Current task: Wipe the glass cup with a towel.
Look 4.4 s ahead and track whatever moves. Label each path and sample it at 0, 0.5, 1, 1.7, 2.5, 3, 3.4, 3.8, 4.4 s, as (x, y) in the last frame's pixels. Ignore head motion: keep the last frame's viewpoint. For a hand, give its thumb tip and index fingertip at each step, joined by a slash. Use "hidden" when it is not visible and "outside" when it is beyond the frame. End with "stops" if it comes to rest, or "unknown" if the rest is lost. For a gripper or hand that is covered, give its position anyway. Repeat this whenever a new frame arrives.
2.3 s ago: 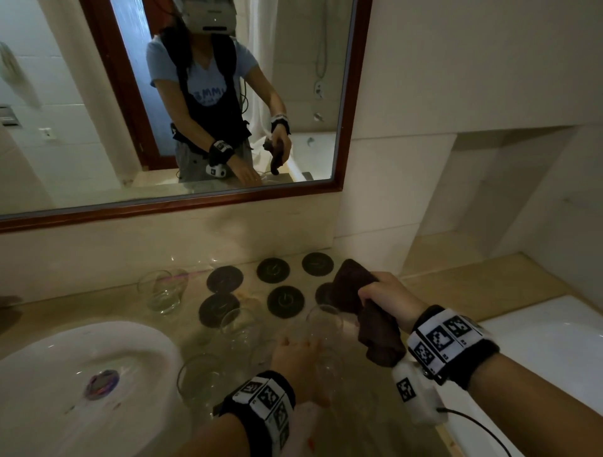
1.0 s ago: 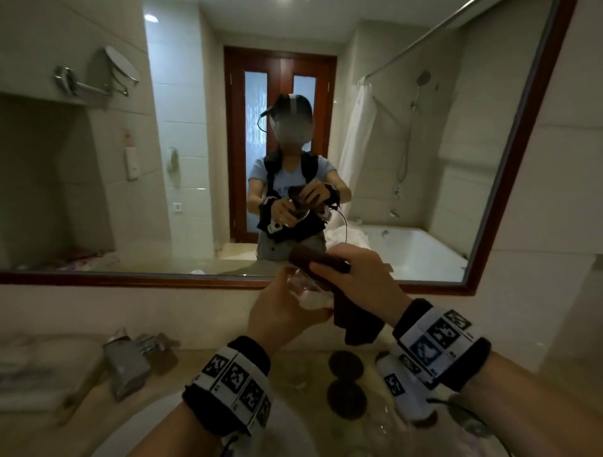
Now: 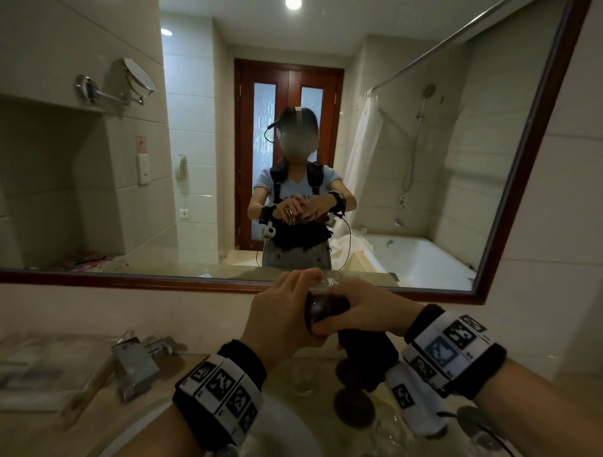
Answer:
dark brown towel: (358, 339) (332, 292) (344, 329) (345, 319) (336, 297) (336, 298) (328, 285) (327, 289) (327, 293)
clear glass cup: (320, 300) (306, 268) (311, 275) (313, 259) (319, 240) (306, 243) (308, 245) (302, 243) (307, 251)
left hand: (328, 345)/(323, 278) (317, 304)/(300, 238) (297, 231)/(302, 241) (300, 228)/(308, 236) (300, 235)/(315, 249) (295, 233)/(308, 241) (285, 250)/(304, 256) (325, 240)/(324, 235) (316, 242)/(327, 245)
right hand: (314, 326)/(310, 316) (309, 296)/(304, 279) (304, 301)/(301, 285) (311, 292)/(305, 277) (310, 273)/(312, 262) (310, 278)/(301, 261) (314, 286)/(300, 259) (313, 295)/(293, 271) (314, 294)/(294, 267)

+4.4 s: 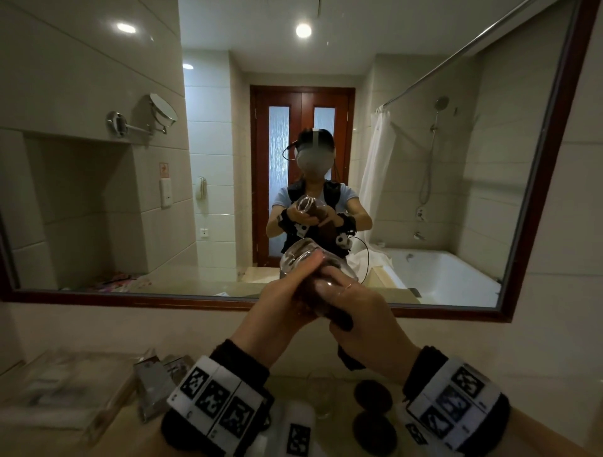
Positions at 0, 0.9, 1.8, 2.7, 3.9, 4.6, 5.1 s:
dark brown towel: (337, 313) (349, 345) (395, 336) (337, 337) (342, 278) (356, 290) (347, 284)
clear glass cup: (316, 270) (307, 278) (281, 291) (306, 319) (317, 278) (324, 277) (325, 288)
left hand: (323, 262)/(335, 264) (306, 261)/(330, 264) (301, 287)/(297, 279) (312, 291)/(327, 300) (319, 255)/(331, 266) (330, 265)/(336, 269) (330, 269)/(337, 273)
right hand: (324, 313)/(304, 287) (326, 315)/(313, 297) (380, 328)/(357, 313) (312, 344)/(312, 271) (325, 268)/(329, 238) (342, 269)/(338, 252) (332, 276)/(334, 245)

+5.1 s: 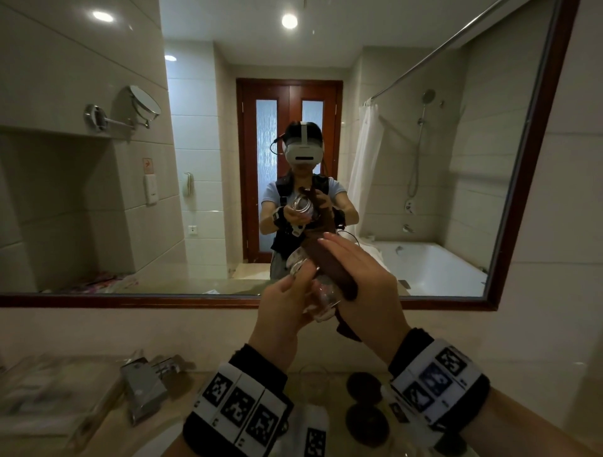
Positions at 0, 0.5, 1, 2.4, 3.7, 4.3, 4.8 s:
dark brown towel: (337, 278) (334, 284) (359, 282) (472, 406) outside outside outside
clear glass cup: (315, 283) (312, 292) (320, 280) (413, 357) outside outside outside
left hand: (319, 263)/(327, 267) (315, 252)/(335, 276) (320, 279)/(323, 275) (437, 395)/(411, 342) outside outside outside/(511, 452)
right hand: (322, 270)/(323, 239) (326, 281)/(319, 251) (341, 265)/(339, 239) (417, 345)/(419, 372) outside/(582, 444) outside/(569, 439) outside/(601, 440)

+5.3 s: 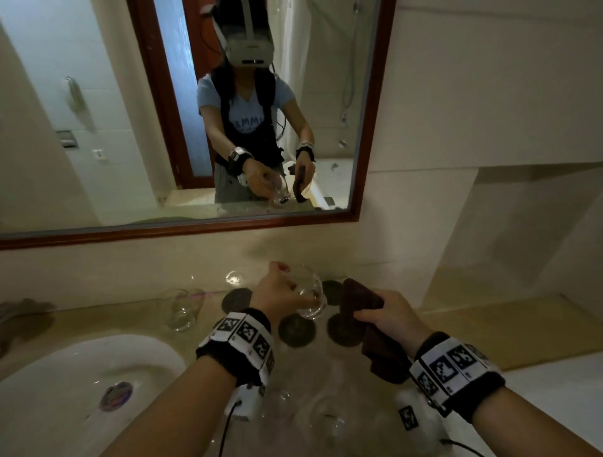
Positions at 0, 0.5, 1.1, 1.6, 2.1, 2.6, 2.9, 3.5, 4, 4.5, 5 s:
dark brown towel: (374, 332) (165, 261) (24, 294) (16, 266) outside outside outside outside outside outside outside
clear glass cup: (304, 293) (213, 258) (179, 230) (178, 208) (141, 178) (151, 172) (144, 171) (148, 186) (156, 183) (160, 179) (157, 171)
left hand: (317, 301)/(290, 268) (137, 293)/(119, 244) (9, 281)/outside outside outside outside outside outside outside outside outside
right hand: (353, 312)/(353, 298) (133, 232)/(143, 205) outside outside outside outside outside outside outside outside outside

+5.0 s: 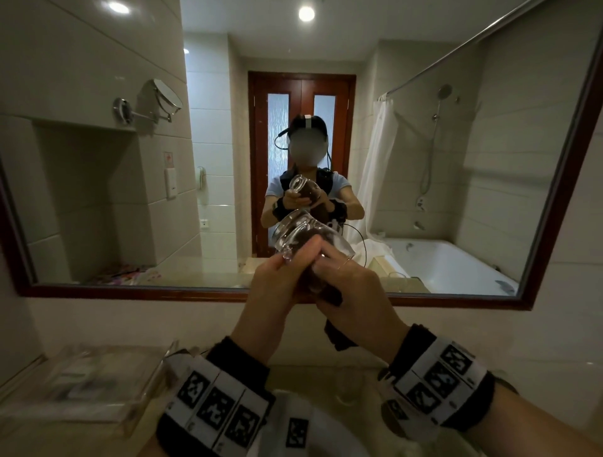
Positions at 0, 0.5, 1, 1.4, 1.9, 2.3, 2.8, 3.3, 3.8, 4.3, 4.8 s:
dark brown towel: (332, 302) (346, 318) (377, 336) (342, 306) (334, 284) (344, 303) (341, 293) (335, 294) (359, 295) (376, 297) (382, 312)
clear glass cup: (311, 246) (325, 252) (282, 278) (306, 278) (312, 277) (313, 266) (310, 275) (311, 285) (322, 292) (334, 261) (350, 278)
left hand: (326, 244)/(325, 245) (307, 260)/(319, 258) (287, 252)/(295, 263) (314, 259)/(328, 271) (310, 250)/(322, 258) (303, 249)/(315, 250) (305, 250)/(325, 252) (313, 260)/(326, 262) (314, 262)/(322, 274) (323, 258)/(328, 256) (374, 316)/(351, 245)
right hand: (306, 290)/(294, 263) (316, 291)/(321, 284) (342, 310)/(338, 301) (307, 281)/(316, 234) (327, 282)/(321, 243) (316, 269)/(324, 240) (319, 278)/(324, 241) (320, 291)/(319, 246) (338, 275)/(328, 242) (361, 240)/(339, 252) (372, 246)/(347, 261)

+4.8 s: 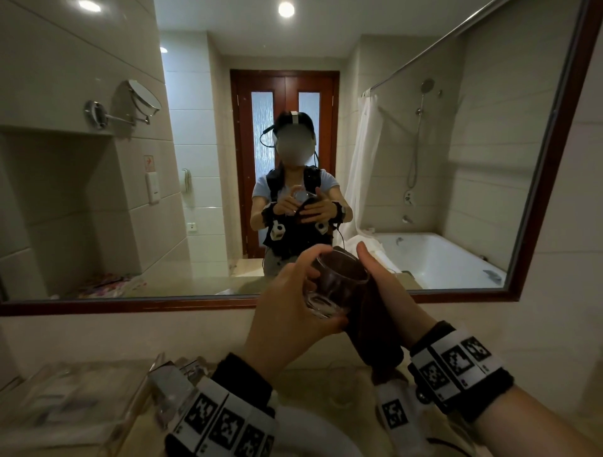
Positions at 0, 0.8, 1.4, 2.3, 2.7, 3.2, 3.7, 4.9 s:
dark brown towel: (369, 316) (401, 352) outside outside outside (599, 391) (393, 362) (129, 346)
clear glass cup: (334, 283) (367, 285) (511, 345) (540, 455) outside hidden hidden hidden
left hand: (361, 322)/(334, 248) (390, 316)/(361, 277) (549, 355)/(503, 325) outside outside (553, 363)/(567, 379) (397, 360)/(391, 341) (123, 344)/(123, 332)
right hand: (357, 247)/(332, 264) (352, 278)/(346, 314) outside outside outside (568, 343)/(555, 345) (409, 315)/(395, 316) (147, 330)/(146, 317)

